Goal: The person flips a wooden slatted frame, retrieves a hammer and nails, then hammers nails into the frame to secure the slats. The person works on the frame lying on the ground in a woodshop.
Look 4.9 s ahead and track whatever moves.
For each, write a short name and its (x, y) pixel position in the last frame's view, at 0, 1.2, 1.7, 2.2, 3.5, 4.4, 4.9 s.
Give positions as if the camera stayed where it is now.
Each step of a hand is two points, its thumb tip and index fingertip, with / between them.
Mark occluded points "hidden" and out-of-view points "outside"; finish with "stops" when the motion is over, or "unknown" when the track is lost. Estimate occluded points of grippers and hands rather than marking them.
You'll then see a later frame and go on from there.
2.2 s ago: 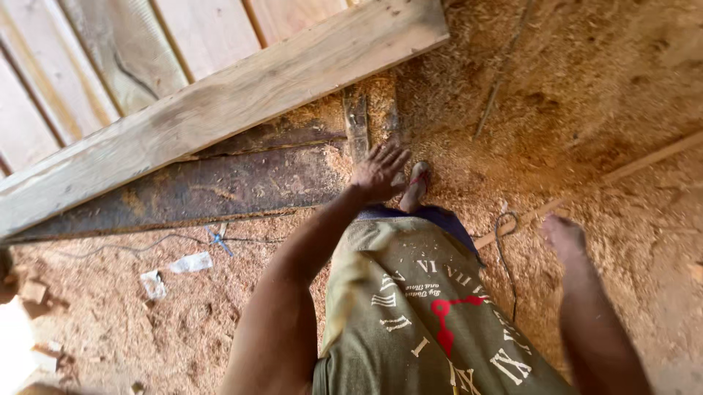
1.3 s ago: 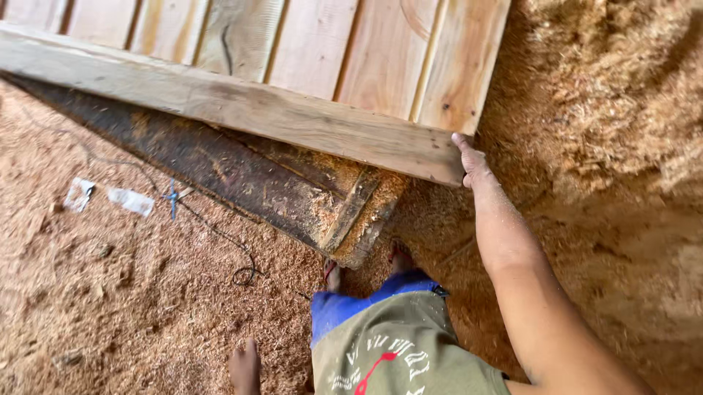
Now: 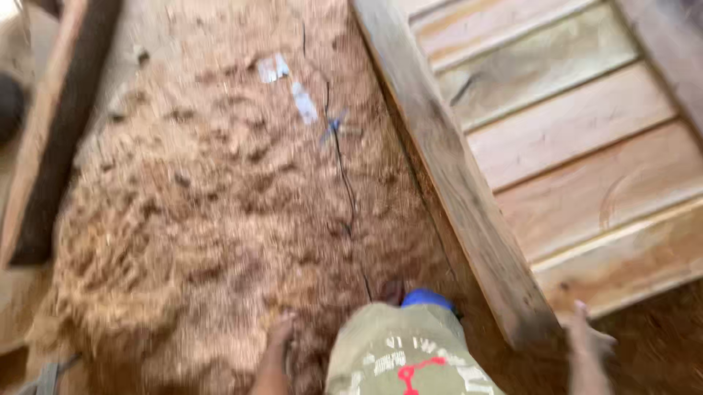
left hand: (298, 312)/(298, 327) (251, 167)/(261, 176) (127, 40)/(141, 54) (116, 95)/(134, 106) outside outside outside
right hand: (575, 295)/(614, 345) outside outside outside outside outside outside

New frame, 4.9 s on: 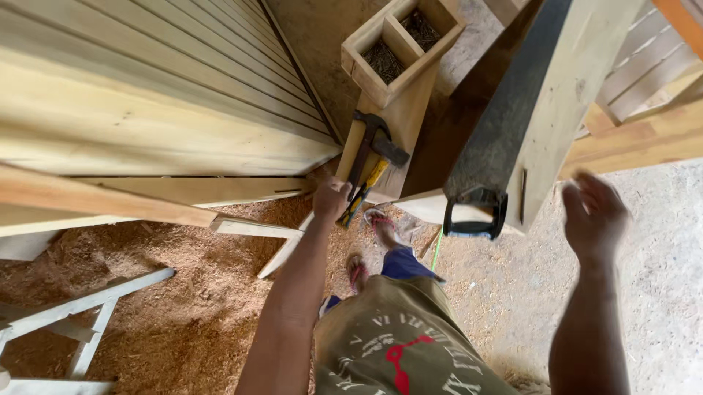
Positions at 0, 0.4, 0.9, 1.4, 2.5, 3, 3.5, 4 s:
black claw hammer: (362, 150) (358, 162) (360, 165) (363, 164) (330, 218) outside outside hidden
metal nail: hidden hidden hidden hidden (362, 69) (291, 317) outside outside
left hand: (350, 181)/(339, 179) (357, 179)/(345, 168) (358, 185)/(346, 177) (359, 188)/(347, 181) (333, 244)/(323, 246) outside outside outside
right hand: (567, 189)/(575, 179) (397, 67)/(388, 60) (387, 44)/(385, 49) (387, 57)/(387, 64) (342, 58)/(341, 60) (286, 334)/(282, 330) outside outside

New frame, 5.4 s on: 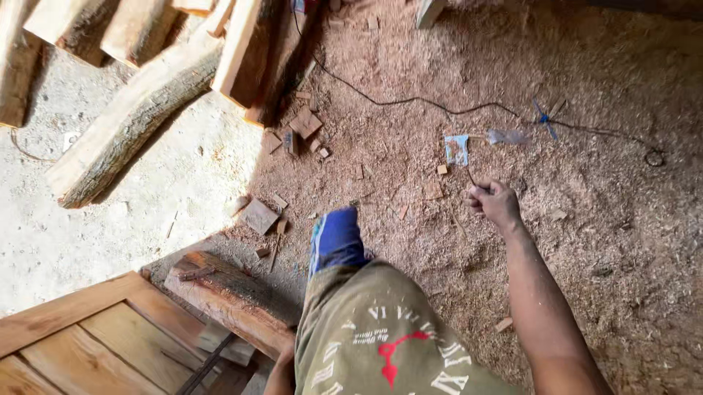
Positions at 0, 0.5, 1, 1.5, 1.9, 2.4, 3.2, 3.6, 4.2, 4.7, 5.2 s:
black claw hammer: hidden (293, 120) outside outside outside outside outside outside outside outside outside
metal nail: (473, 180) (483, 114) (492, 57) outside outside outside outside outside outside outside outside
left hand: (318, 339)/(313, 349) (303, 137)/(292, 142) outside outside outside outside outside outside outside outside outside
right hand: (473, 193)/(472, 190) (467, 222)/(461, 228) (490, 58)/(494, 66) outside outside outside outside outside outside outside outside

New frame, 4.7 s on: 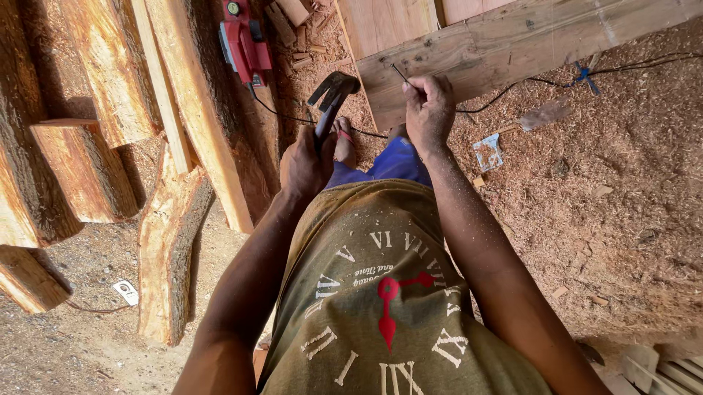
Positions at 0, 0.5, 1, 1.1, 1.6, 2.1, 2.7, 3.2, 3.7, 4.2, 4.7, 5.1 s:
black claw hammer: (327, 113) (347, 93) (361, 78) (376, 93) (373, 99) (338, 88) (345, 99) (400, 106) (360, 103) (329, 97) (372, 57) (424, 49)
metal nail: (400, 74) (398, 75) (395, 76) (396, 77) (400, 84) (422, 80) (407, 87) (403, 89) (399, 91) (423, 104) (400, 99) (397, 100)
left hand: (334, 135)/(318, 142) (355, 117)/(338, 121) (366, 108)/(346, 110) (372, 124)/(353, 121) (362, 121)/(346, 122) (345, 116)/(329, 115) (347, 127)/(333, 127) (384, 128)/(366, 120) (359, 125)/(343, 123) (329, 121)/(312, 120) (353, 87)/(341, 76) (397, 82)/(383, 68)
right hand: (405, 86)/(412, 85) (404, 86)/(410, 88) (401, 88)/(408, 90) (400, 91)/(407, 91) (402, 90)/(410, 90) (422, 91)/(430, 95) (412, 96)/(420, 98) (416, 98)/(422, 98) (408, 100)/(413, 101) (421, 113)/(425, 116) (402, 109)/(405, 116) (398, 110)/(402, 115)

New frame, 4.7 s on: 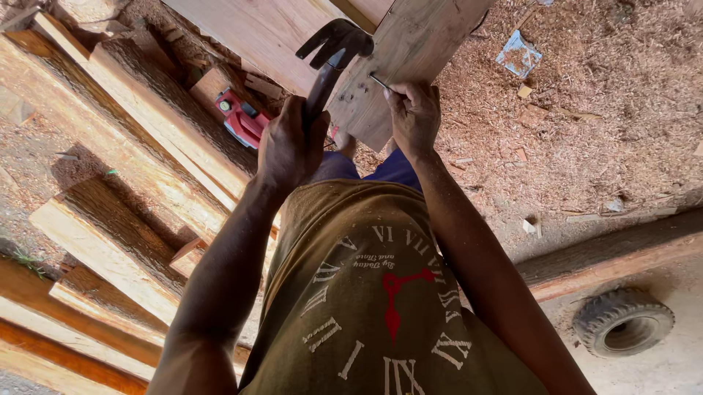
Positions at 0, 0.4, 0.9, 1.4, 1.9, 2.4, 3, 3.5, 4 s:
black claw hammer: (324, 82) (354, 58) (343, 63) (315, 116) (303, 104) (324, 44) (329, 76) (302, 94) (279, 79)
metal nail: (380, 82) (378, 86) (372, 88) (374, 91) (378, 69) (374, 70) (372, 74) (372, 65) (371, 9)
left hand: (325, 119)/(310, 117) (349, 105)/(332, 98) (340, 103)/(317, 102) (314, 140)/(298, 141) (306, 134)/(292, 138) (326, 97)/(309, 99) (347, 118)/(328, 107) (298, 123)/(282, 126) (298, 103)/(281, 105)
right hand: (387, 91)/(394, 94) (385, 93)/(390, 95) (384, 94)/(387, 99) (377, 98)/(385, 101) (387, 76)/(394, 80) (379, 78)/(387, 83) (377, 80)/(384, 86) (378, 77)/(386, 75) (379, 15)/(384, 12)

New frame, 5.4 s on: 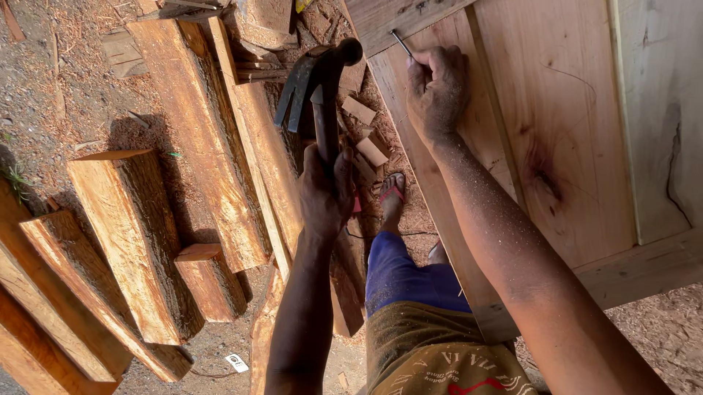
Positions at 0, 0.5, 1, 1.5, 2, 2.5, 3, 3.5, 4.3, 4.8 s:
black claw hammer: (323, 110) (365, 66) (343, 65) (380, 60) (367, 48) (324, 74) (332, 151) (246, 59) (375, 51) (355, 57)
metal nail: (401, 43) (398, 45) (401, 46) (405, 59) (400, 54) (398, 52) (415, 31) (409, 29) (409, 31) (421, 17)
left hand: (346, 146)/(334, 151) (370, 103)/(355, 102) (357, 105)/(340, 117) (380, 88)/(358, 93) (388, 70)/(365, 72) (344, 104)/(331, 117) (348, 163)/(346, 177) (311, 128)/(313, 127) (379, 88)/(360, 98) (374, 95)/(362, 106)
right hand: (412, 58)/(418, 62) (413, 62)/(415, 65) (409, 59)/(420, 62) (410, 66)/(419, 69) (408, 64)/(420, 67) (412, 62)/(418, 67) (426, 43)/(435, 48) (420, 44)/(430, 51) (422, 46)/(429, 50) (430, 29)/(434, 31)

